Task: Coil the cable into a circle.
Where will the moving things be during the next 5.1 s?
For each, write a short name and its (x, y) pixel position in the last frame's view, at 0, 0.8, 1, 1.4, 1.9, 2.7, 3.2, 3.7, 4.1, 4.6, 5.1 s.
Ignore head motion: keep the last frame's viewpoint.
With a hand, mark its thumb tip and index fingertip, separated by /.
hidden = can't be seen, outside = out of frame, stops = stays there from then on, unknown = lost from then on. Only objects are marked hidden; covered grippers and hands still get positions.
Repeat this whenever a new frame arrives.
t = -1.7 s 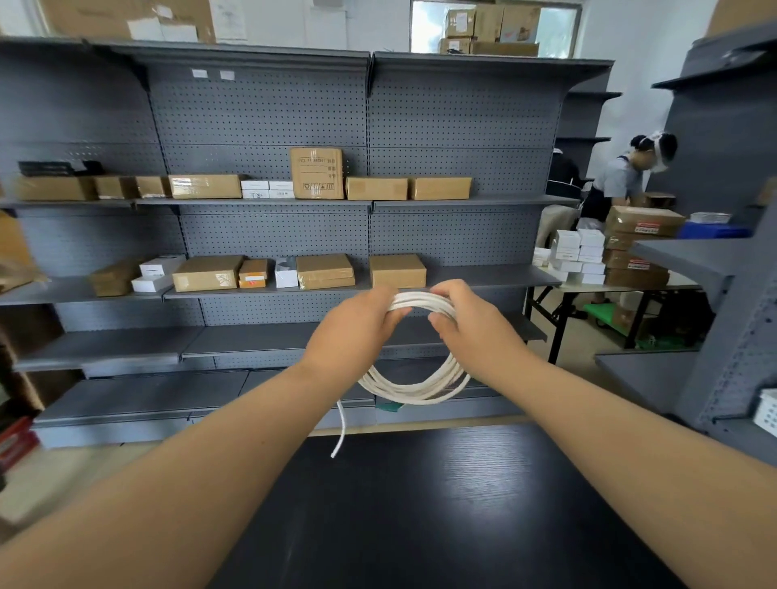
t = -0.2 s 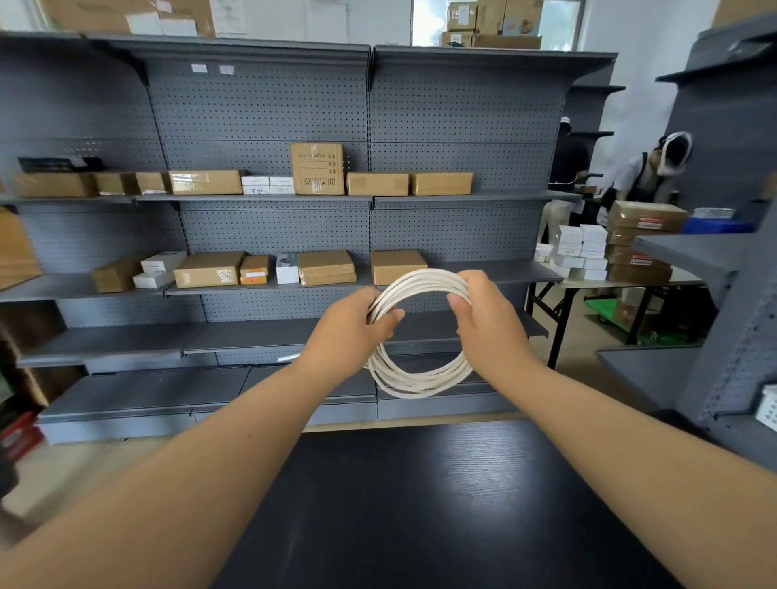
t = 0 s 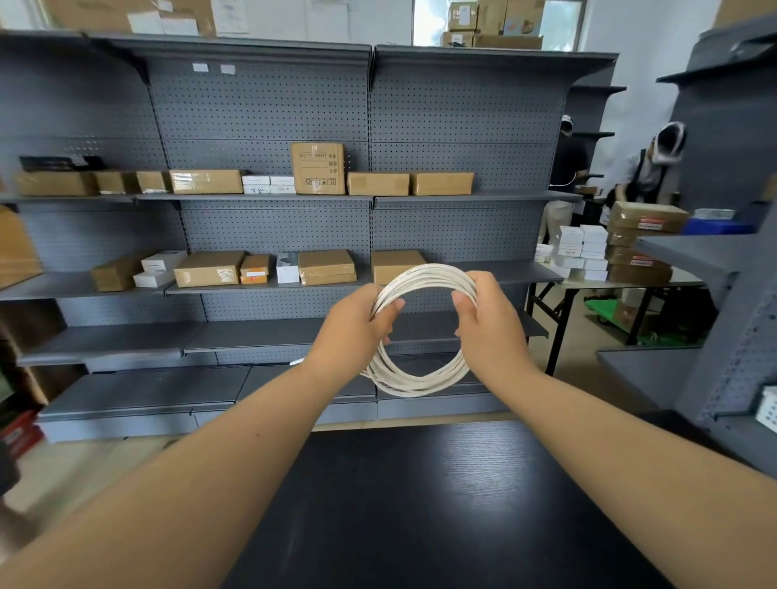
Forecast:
white cable: (420, 330) (436, 339) (440, 335) (449, 335) (446, 332) (438, 321) (421, 328) (418, 344) (424, 346) (423, 344) (426, 349)
left hand: (399, 295)/(393, 311) (374, 290)/(380, 299) (361, 294)/(352, 282) (385, 303)/(378, 310) (422, 330)/(386, 328) (418, 287)/(405, 290) (403, 275)/(392, 296) (433, 301)/(402, 301) (350, 264)/(375, 274) (352, 317)/(389, 349) (341, 295)/(394, 319)
right hand: (455, 286)/(449, 282) (461, 286)/(456, 280) (465, 283)/(461, 277) (469, 281)/(465, 276) (468, 280)/(463, 271) (475, 271)/(470, 265) (452, 296)/(451, 293) (432, 299)/(428, 293) (444, 297)/(442, 295) (443, 292)/(441, 295) (442, 303)/(417, 264)

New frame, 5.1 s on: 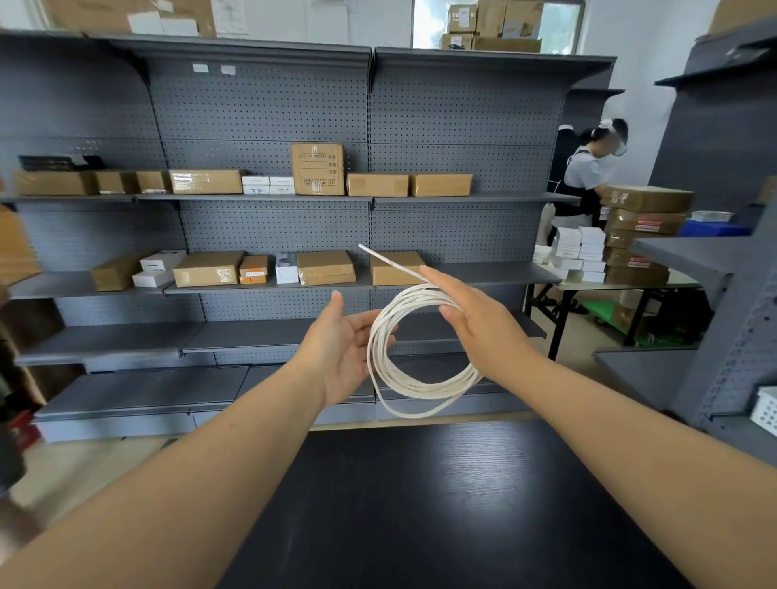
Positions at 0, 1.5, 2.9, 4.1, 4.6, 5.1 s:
white cable: (425, 349) (433, 385) (425, 354) (406, 338) (396, 338) (399, 342)
left hand: (341, 295)/(393, 319) (407, 372)/(397, 366) (434, 371)/(393, 271) (381, 348)/(393, 264) (366, 363)/(369, 338) (390, 336)/(385, 322)
right hand: (440, 303)/(416, 265) (435, 331)/(398, 319) (434, 299)/(442, 311) (414, 320)/(427, 321) (406, 332)/(425, 333) (403, 383)/(409, 300)

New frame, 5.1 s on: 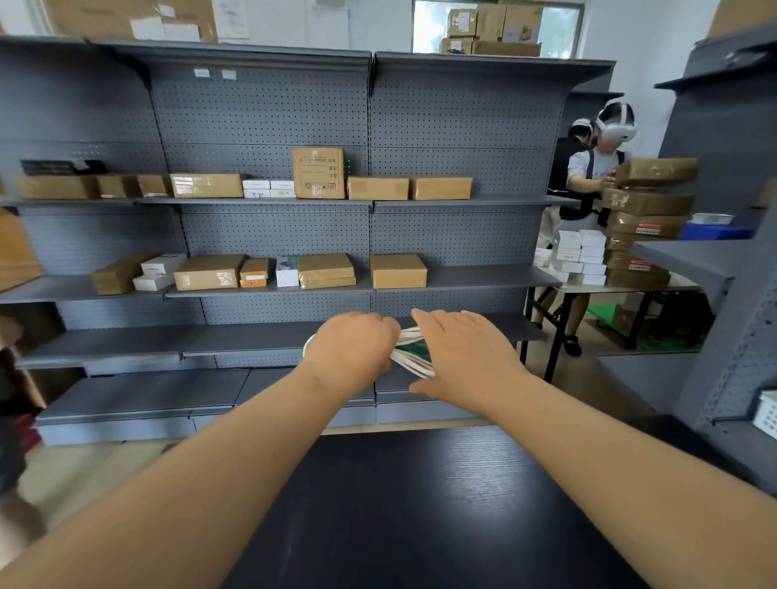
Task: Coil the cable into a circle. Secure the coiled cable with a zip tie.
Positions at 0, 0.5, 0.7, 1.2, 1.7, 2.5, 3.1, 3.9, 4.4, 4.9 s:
white cable: (398, 347) (416, 365) (419, 373) (417, 382) (418, 373) (416, 374) (410, 385) (439, 437) (504, 486) (549, 504)
white zip tie: (692, 576) (692, 576) (692, 576) (692, 576) (692, 576) (692, 576) (692, 576) (692, 576) (692, 576) outside
left hand: (389, 341)/(384, 327) (399, 364)/(393, 353) (390, 366)/(391, 361) (379, 412)/(387, 391) (346, 412)/(374, 386) (335, 407)/(364, 386) (369, 379)/(377, 372) (384, 467)/(397, 445) (454, 510)/(470, 488) (535, 514)/(532, 506)
right hand: (402, 389)/(408, 305) (456, 399)/(445, 375) (426, 390)/(426, 357) (421, 389)/(430, 367) (469, 420)/(459, 390) (467, 397)/(459, 381) (462, 415)/(455, 393) (478, 469)/(474, 452) (506, 517)/(522, 475) (725, 587)/(730, 584)

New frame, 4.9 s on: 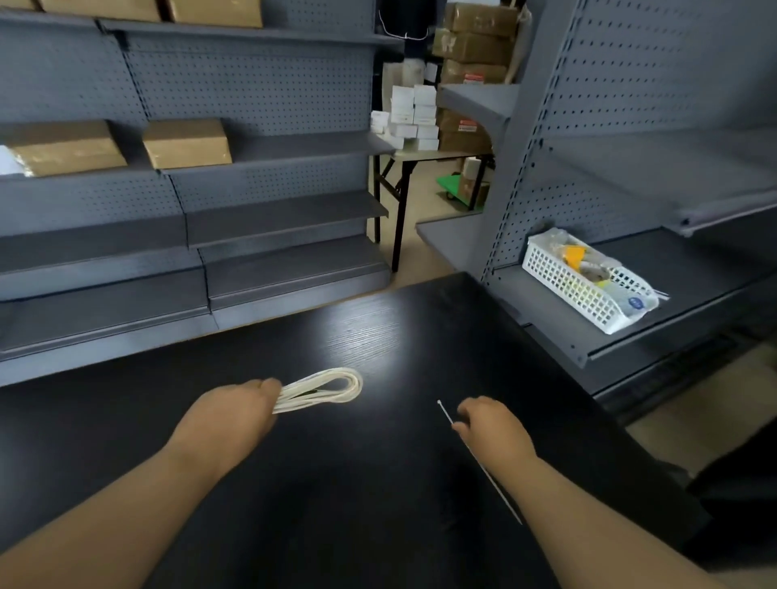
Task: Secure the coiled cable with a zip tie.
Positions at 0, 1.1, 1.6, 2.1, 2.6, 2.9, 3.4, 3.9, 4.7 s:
white cable: (287, 396) (308, 383) (266, 382) (288, 406) (304, 450) (307, 456) (307, 455) (308, 458) (306, 462)
white zip tie: (478, 461) (432, 415) (380, 388) (330, 427) (314, 486) (313, 490) (290, 463) stops
left hand: (269, 412)/(263, 405) (308, 384)/(303, 379) (265, 384)/(257, 381) (282, 411)/(275, 411) (289, 458)/(291, 448) (282, 466)/(293, 448) (284, 469)/(293, 454) (284, 472)/(294, 451) (281, 475)/(291, 457)
right hand: (452, 420)/(460, 414) (415, 402)/(415, 402) (367, 387)/(365, 380) (325, 423)/(321, 417) (315, 477)/(318, 462) (313, 482)/(312, 474) (301, 469)/(295, 465) (312, 463)/(307, 465) (308, 441)/(304, 438)

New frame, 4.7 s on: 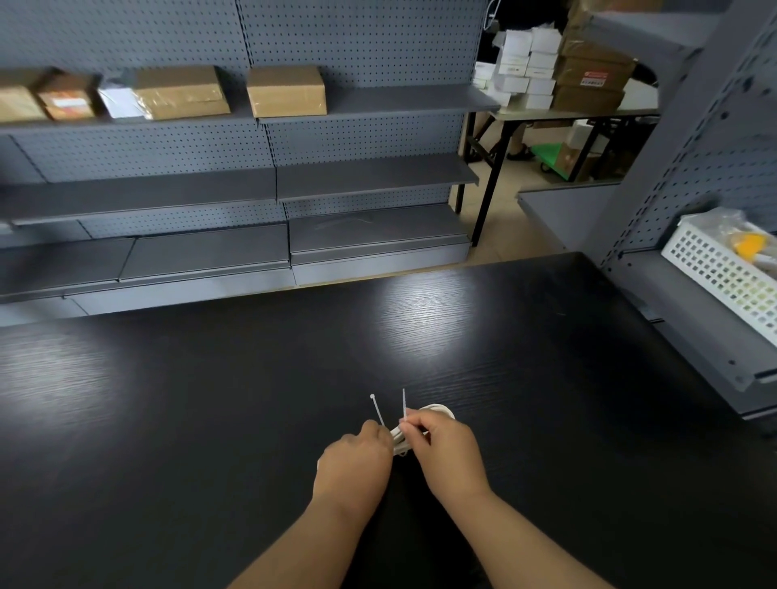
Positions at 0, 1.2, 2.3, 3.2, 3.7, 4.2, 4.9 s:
white cable: (395, 440) (390, 447) (391, 452) (390, 456) (392, 457) (392, 452) (394, 444)
white zip tie: (396, 441) (403, 438) (392, 419) (395, 421) (399, 423) (408, 435) (405, 424)
left hand: (369, 449)/(378, 431) (378, 405)/(373, 412) (383, 405)/(386, 404) (389, 407)/(395, 411) (390, 426)/(406, 414) (403, 457)/(411, 415) (400, 447)/(403, 413)
right hand: (403, 420)/(397, 415) (403, 422)/(396, 426) (393, 413)/(388, 422) (396, 408)/(391, 418) (394, 411)/(404, 416) (393, 410)/(390, 414) (406, 380)/(402, 388)

